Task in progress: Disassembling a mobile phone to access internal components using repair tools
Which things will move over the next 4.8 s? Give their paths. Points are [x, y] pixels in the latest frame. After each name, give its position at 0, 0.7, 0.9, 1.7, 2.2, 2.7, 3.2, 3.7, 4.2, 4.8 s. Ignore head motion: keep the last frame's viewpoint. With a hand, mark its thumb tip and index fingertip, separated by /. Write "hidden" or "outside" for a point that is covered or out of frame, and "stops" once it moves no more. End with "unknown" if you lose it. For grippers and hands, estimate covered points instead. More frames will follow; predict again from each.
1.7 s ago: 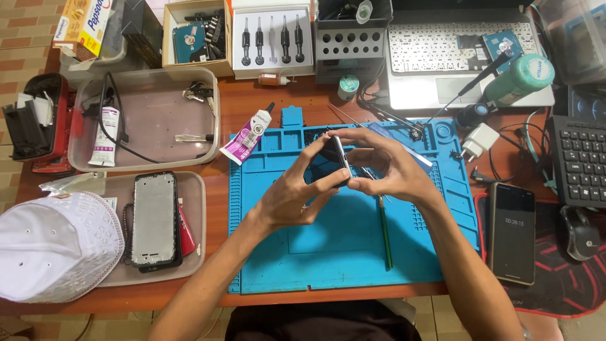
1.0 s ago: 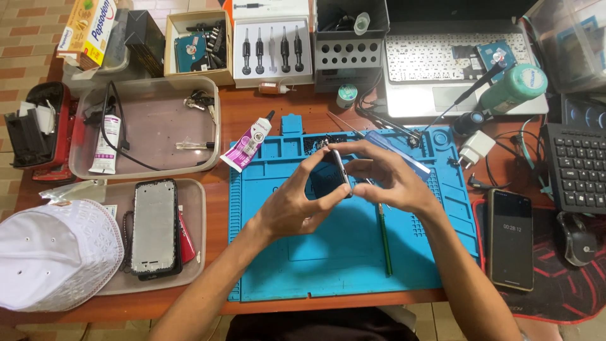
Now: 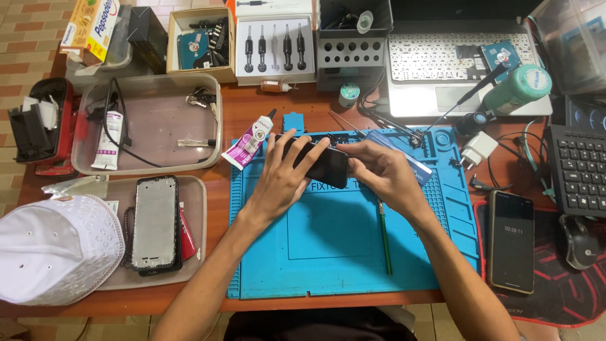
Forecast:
black smartphone body: [317, 164] [310, 160] [311, 162] [318, 161] [339, 167] [337, 169] [336, 172] [334, 171] [333, 174] [319, 171]
silver phone back cover: hidden hidden hidden [334, 159] [345, 167] [343, 169] [342, 171] [344, 171] [343, 174] [343, 168]
left hand: [307, 174]/[326, 140] [302, 167]/[327, 148] [303, 163]/[329, 154] [323, 177]/[321, 134] [341, 207]/[334, 148] [336, 203]/[343, 166] [333, 205]/[339, 171] [335, 202]/[337, 170] [335, 203]/[342, 171] [321, 203]/[326, 136]
right hand: [351, 166]/[337, 146] [348, 167]/[335, 152] [346, 175]/[327, 156] [341, 188]/[329, 142] [337, 199]/[340, 138] [335, 199]/[336, 137] [335, 200]/[336, 138] [338, 200]/[337, 140] [332, 203]/[332, 146] [343, 182]/[341, 127]

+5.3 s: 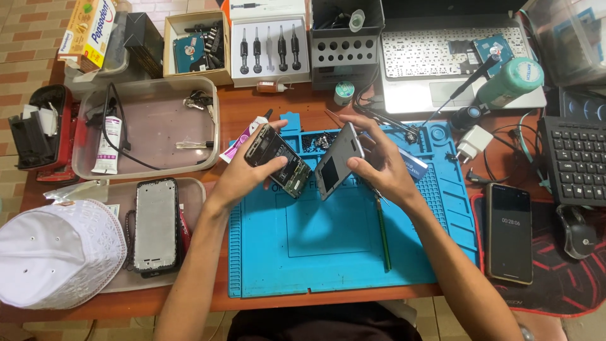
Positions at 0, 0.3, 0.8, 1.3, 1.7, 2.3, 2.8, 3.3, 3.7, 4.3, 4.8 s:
black smartphone body: [278, 161] [277, 162] [237, 101] [250, 111] [252, 112] [253, 113] [245, 122] [306, 166] [310, 170] [312, 169] [315, 174]
silver phone back cover: [339, 161] [339, 161] [327, 125] [309, 132] [306, 128] [291, 127] [287, 120] stops
black precision screwdriver: [364, 175] [364, 175] [364, 175] [364, 175] [364, 175] [364, 175] [364, 175] [364, 175] [363, 172] [363, 169] [356, 146]
thin green-handled tool: [383, 235] [383, 235] [383, 235] [383, 235] [383, 235] [383, 235] [383, 235] [383, 235] [383, 235] [383, 235] [364, 203]
left hand: [286, 162]/[286, 119] [280, 143]/[284, 138] [220, 118]/[217, 110] [248, 131]/[241, 106] [250, 131]/[244, 106] [251, 131]/[243, 108] [253, 133]/[244, 114] [313, 178]/[313, 151] [318, 182]/[319, 155] [317, 186]/[320, 156] [321, 186]/[323, 164]
right hand: [347, 164]/[342, 115] [348, 165]/[346, 119] [340, 170]/[364, 141] [327, 162]/[312, 145] [325, 161]/[316, 155] [329, 167]/[310, 146] [319, 176]/[306, 158] [365, 136]/[358, 125] [354, 164]/[357, 162] [367, 184]/[372, 176] [350, 158]/[352, 146]

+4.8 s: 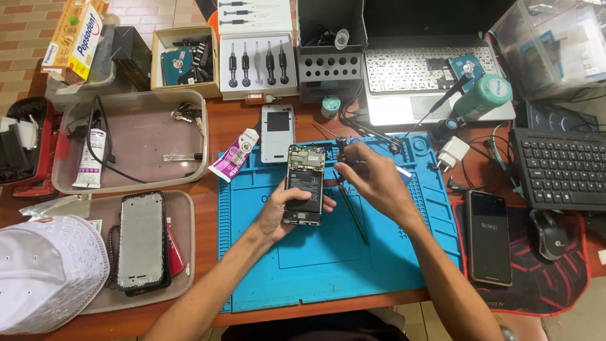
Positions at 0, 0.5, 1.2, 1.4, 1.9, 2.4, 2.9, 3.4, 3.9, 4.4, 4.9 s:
black smartphone body: [305, 185] [309, 188] [310, 190] [306, 188] [286, 174] [286, 175] [295, 180] [294, 181] [284, 177] [280, 176] [280, 175]
black precision screwdriver: [345, 157] [347, 147] [360, 146] [352, 165] [345, 182] [359, 172] [402, 147] [407, 129] [344, 158] [325, 160] [347, 182]
thin green-handled tool: [353, 212] [343, 206] [343, 206] [343, 206] [330, 176] [329, 163] [381, 138] [389, 155] stops
left hand: [311, 196]/[312, 175] [315, 200]/[319, 172] [315, 202]/[321, 175] [310, 199]/[316, 173] [290, 185]/[295, 160] [291, 187]/[298, 160] [300, 185]/[303, 163] [300, 183]/[302, 163] [290, 177]/[293, 158] [284, 175]/[284, 157] [282, 171]/[284, 153]
right hand: [338, 168]/[340, 157] [336, 161]/[340, 149] [358, 153]/[347, 156] [341, 167]/[339, 170] [326, 187]/[326, 185] [344, 184]/[346, 176] [393, 158]/[400, 155] [391, 136]/[401, 137] [338, 167]/[332, 160] [319, 165]/[320, 160] [342, 187]/[341, 178]

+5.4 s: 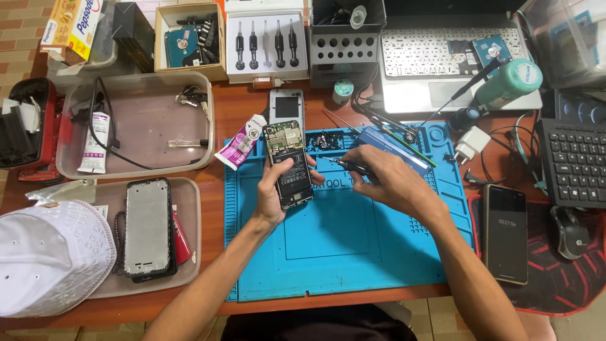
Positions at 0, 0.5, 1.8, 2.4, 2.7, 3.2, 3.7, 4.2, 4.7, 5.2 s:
black smartphone body: [289, 164] [302, 172] [323, 209] stops
black precision screwdriver: [354, 168] [355, 164] [354, 163] [353, 163] [350, 163] [342, 176] [338, 176] [338, 177] [337, 175] [337, 172]
left hand: [290, 161]/[295, 145] [305, 164]/[308, 148] [301, 160]/[277, 152] [309, 166]/[295, 157] [308, 170]/[307, 152] [321, 177]/[324, 167] [319, 174]/[318, 174] [317, 173]/[317, 177] [311, 172]/[318, 171] [313, 169]/[318, 169]
right hand: [351, 177]/[343, 163] [349, 177]/[346, 157] [349, 169]/[344, 154] [348, 170]/[342, 153] [347, 171]/[340, 154] [335, 185]/[334, 170] [332, 184]/[329, 172] stops

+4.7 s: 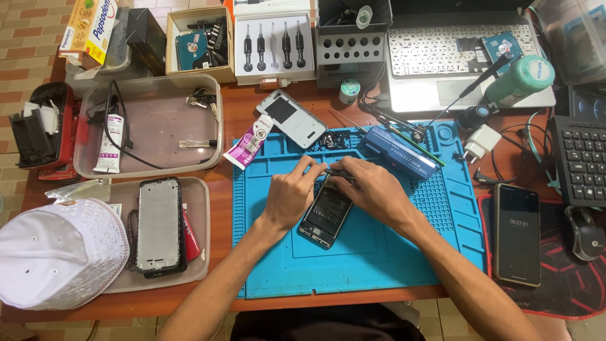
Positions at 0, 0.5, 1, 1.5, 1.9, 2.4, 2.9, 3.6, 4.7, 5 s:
left hand: [317, 171]/[324, 170] [319, 169]/[324, 168] [323, 169]/[325, 162] [311, 172]/[322, 171] [309, 172]/[326, 170] [310, 172]/[326, 168] [319, 168]/[324, 170] [261, 147]/[260, 151] [252, 166]/[259, 164] [263, 165]/[261, 160]

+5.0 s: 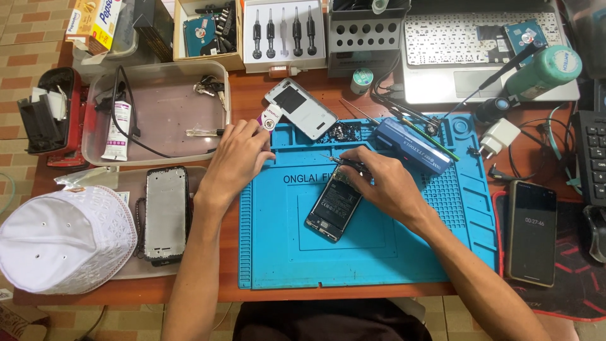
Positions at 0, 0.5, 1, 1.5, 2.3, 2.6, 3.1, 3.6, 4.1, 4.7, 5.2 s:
left hand: [270, 156]/[268, 150] [332, 171]/[331, 155] [329, 165]/[330, 163] [326, 160]/[331, 163] [329, 158]/[331, 157] [329, 158]/[331, 156] [282, 138]/[280, 141] [268, 153]/[264, 154] [268, 151]/[266, 154] [331, 167]/[332, 160] [332, 163]/[331, 162]

